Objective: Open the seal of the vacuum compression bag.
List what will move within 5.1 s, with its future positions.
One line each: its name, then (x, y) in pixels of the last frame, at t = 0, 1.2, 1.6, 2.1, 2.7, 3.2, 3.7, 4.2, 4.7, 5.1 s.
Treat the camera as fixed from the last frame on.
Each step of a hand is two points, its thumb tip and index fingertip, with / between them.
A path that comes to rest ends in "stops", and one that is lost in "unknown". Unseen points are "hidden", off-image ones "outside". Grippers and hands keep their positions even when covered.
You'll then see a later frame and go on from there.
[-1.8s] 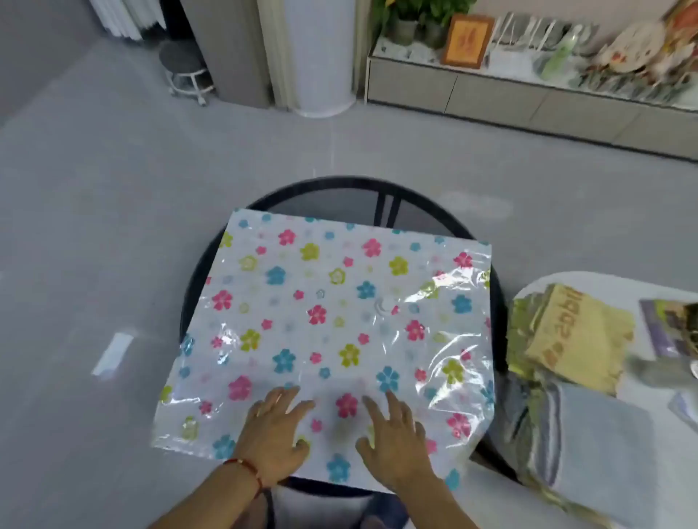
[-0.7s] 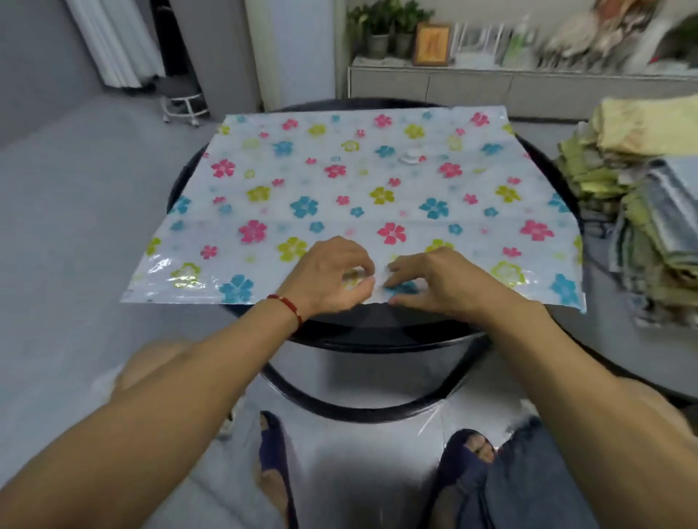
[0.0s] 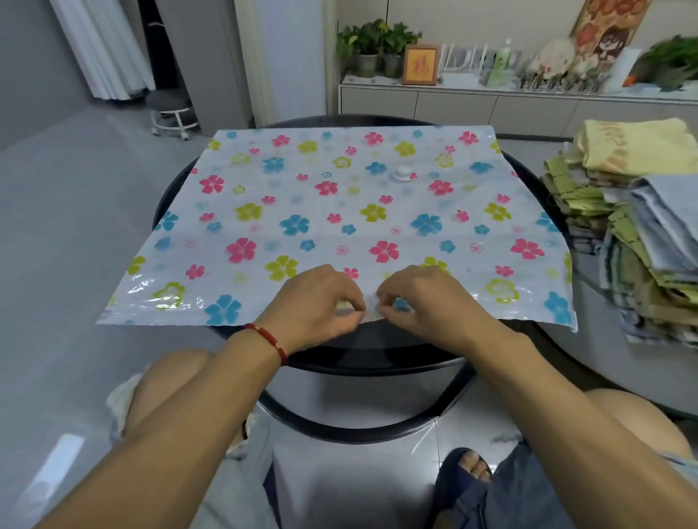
floral vacuum compression bag: (351, 213) (355, 207) (356, 209) (355, 212) (368, 200) (363, 198) (376, 201) (369, 212) (366, 217) (383, 210)
left hand: (361, 309)/(364, 311) (324, 280)/(358, 280) (374, 304)/(367, 251) (370, 313)/(371, 251) (394, 253)/(403, 182) (390, 233)/(379, 151) (383, 224)/(370, 156) (357, 268)/(395, 214) (327, 263)/(341, 240) (278, 185)/(296, 170)
right hand: (380, 306)/(384, 308) (378, 307)/(372, 332) (395, 332)/(381, 303) (438, 321)/(414, 308) (442, 303)/(424, 270) (492, 313)/(512, 256) (534, 297)/(563, 249) (384, 306)/(367, 289) (352, 310)/(337, 286) (366, 320)/(358, 331)

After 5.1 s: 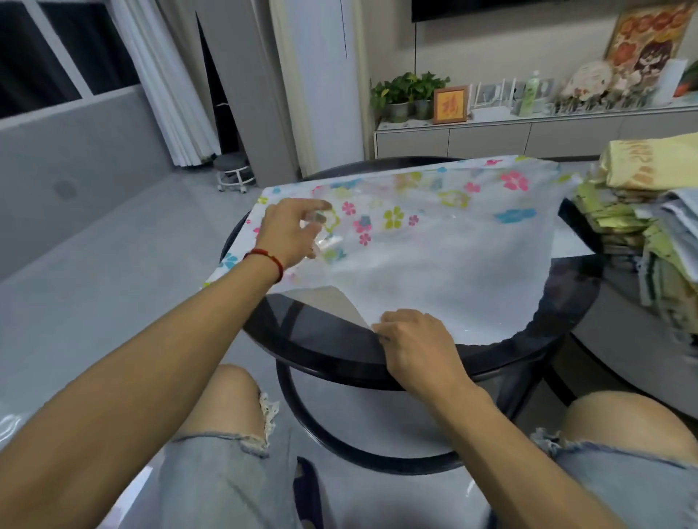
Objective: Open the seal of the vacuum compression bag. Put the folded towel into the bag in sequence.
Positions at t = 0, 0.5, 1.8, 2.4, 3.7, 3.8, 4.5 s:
floral vacuum compression bag: (409, 240) (419, 246) (408, 246) (389, 244) (377, 258) (377, 256) (365, 260)
gray folded towel: (683, 224) (683, 224) (683, 224) (683, 224) outside outside (506, 250)
left hand: (316, 225)/(331, 211) (302, 264)/(328, 253) (253, 258)/(284, 208) (278, 255)/(298, 210) (466, 251)/(475, 178) (466, 250)/(473, 173) (445, 226)/(470, 142)
right hand: (395, 337)/(388, 348) (365, 328)/(340, 324) (312, 351)/(282, 347) (381, 304)/(400, 273) outside outside (534, 214)/(512, 200)

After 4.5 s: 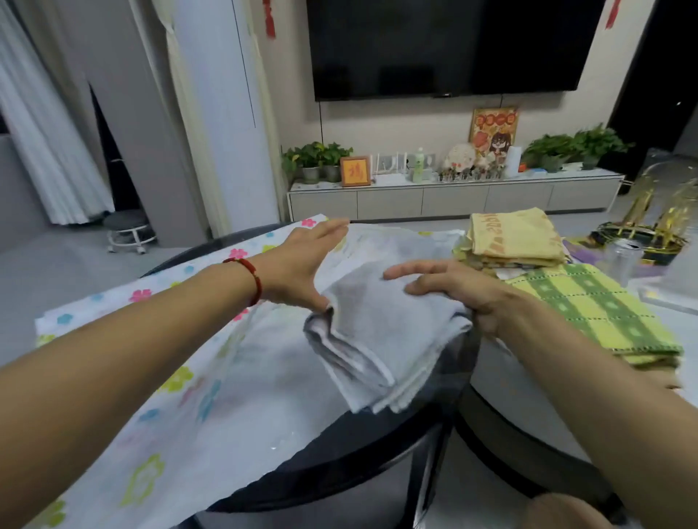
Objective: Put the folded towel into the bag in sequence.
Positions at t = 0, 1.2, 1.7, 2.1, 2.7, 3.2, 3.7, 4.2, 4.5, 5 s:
floral vacuum compression bag: (245, 349) (274, 325) (286, 320) (257, 349) (239, 350) (234, 345) (242, 349) (262, 340) (269, 343) (242, 356)
gray folded towel: (387, 327) (334, 264) stops
green and yellow checked towel: (594, 311) (594, 311) (574, 314) (581, 341) (276, 301) (255, 300) (252, 308) stops
tan folded towel: (654, 376) (654, 376) (654, 376) (654, 376) (654, 376) (654, 376) (654, 376) (582, 329) (589, 336) (468, 439)
left hand: (329, 305)/(346, 223) (334, 296)/(356, 223) (329, 318)/(340, 276) (302, 353)/(315, 282) (249, 297)/(290, 207) (236, 297)/(281, 216) (265, 316)/(303, 238) (320, 325)/(345, 254) (313, 332)/(342, 286) (214, 446)/(244, 352)
right hand: (407, 290)/(389, 277) (418, 299)/(408, 295) (590, 312)/(600, 289) (570, 303)/(550, 286) (281, 309)/(277, 296) (262, 324)/(258, 320) (359, 332)/(346, 323) (602, 320)/(606, 313) (581, 324)/(585, 290) (474, 336)/(445, 296)

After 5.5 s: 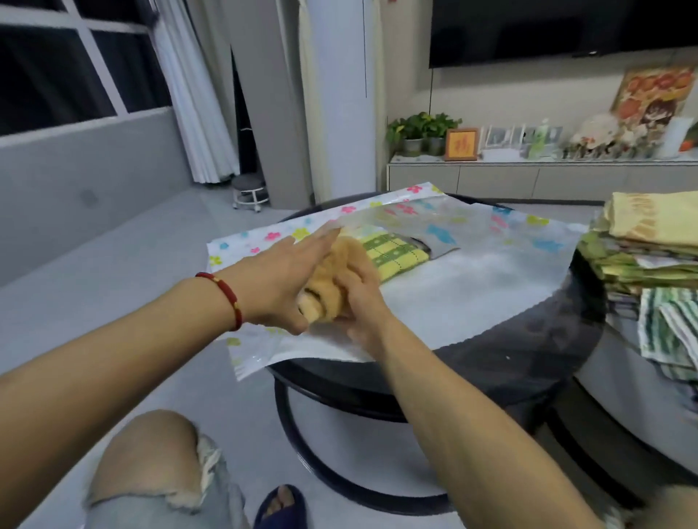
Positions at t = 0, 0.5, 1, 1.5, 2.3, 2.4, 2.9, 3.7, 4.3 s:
floral vacuum compression bag: (387, 278) (377, 276) (379, 270) (359, 284) (384, 283) (380, 284) (368, 281) (367, 274) (387, 282)
tan folded towel: (333, 278) (303, 282) (294, 275) stops
green and white striped towel: (671, 327) (671, 327) (671, 327) (671, 327) outside outside (432, 266) (444, 225) (444, 225)
left hand: (306, 326)/(344, 225) (294, 319)/(327, 224) (302, 314)/(323, 223) (380, 306)/(406, 262) (429, 285)/(451, 237) (424, 270)/(450, 212) (400, 235)/(437, 159) (420, 244)/(450, 188) (444, 274)/(470, 225)
right hand: (337, 278)/(343, 261) (314, 307)/(302, 288) (370, 290)/(356, 274) (514, 320)/(498, 320) outside outside (443, 247)/(432, 233) (492, 260)/(486, 246) outside

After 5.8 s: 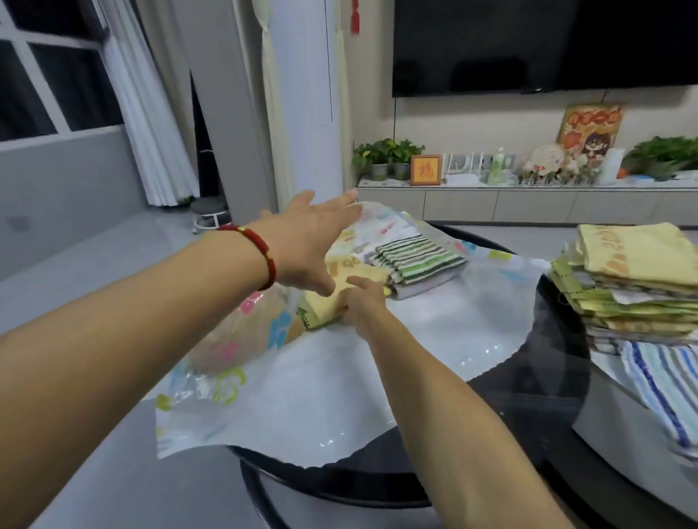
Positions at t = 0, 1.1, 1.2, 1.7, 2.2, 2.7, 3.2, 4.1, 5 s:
floral vacuum compression bag: (344, 327) (381, 339) (384, 340) (348, 347) (353, 327) (368, 323) (369, 315) (360, 329) (374, 324)
blue and white striped towel: (667, 382) (696, 399) outside (638, 421) (362, 379) (284, 311) (278, 303) (275, 324) hidden
left hand: (327, 290)/(361, 207) (420, 345)/(440, 277) (420, 349)/(443, 284) (350, 393)/(358, 348) (264, 377)/(285, 282) (260, 365)/(289, 263) (265, 353)/(283, 249) (414, 362)/(437, 326) (446, 307)/(463, 238)
right hand: (342, 294)/(344, 277) outside outside (649, 383)/(617, 345) (392, 341)/(365, 321) (299, 300)/(292, 270) (250, 306)/(271, 276) (614, 320)/(597, 316) (662, 244)/(641, 223)

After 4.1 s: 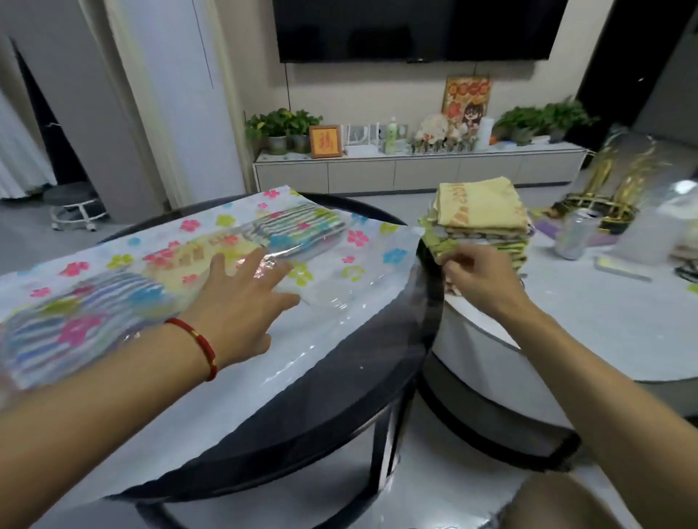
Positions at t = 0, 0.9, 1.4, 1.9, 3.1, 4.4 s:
floral vacuum compression bag: (207, 311) (219, 303) (201, 322) (205, 318) (236, 300) (202, 319)
yellow towel with orange lettering: (480, 205) (472, 212) (324, 276) (326, 261) (327, 285) (327, 285)
white towel with red and blue stripes: hidden (488, 209) (488, 209) (488, 209) (470, 213) (324, 238)
left hand: (272, 335)/(297, 295) (297, 273)/(311, 201) (285, 251)/(302, 164) (290, 253)/(313, 175) (307, 254)/(320, 201) (292, 241)/(308, 174)
right hand: (452, 265)/(441, 263) (486, 193)/(472, 176) (347, 261)/(329, 246) (318, 270)/(342, 258) (491, 213)/(501, 202) (358, 265)/(349, 261)

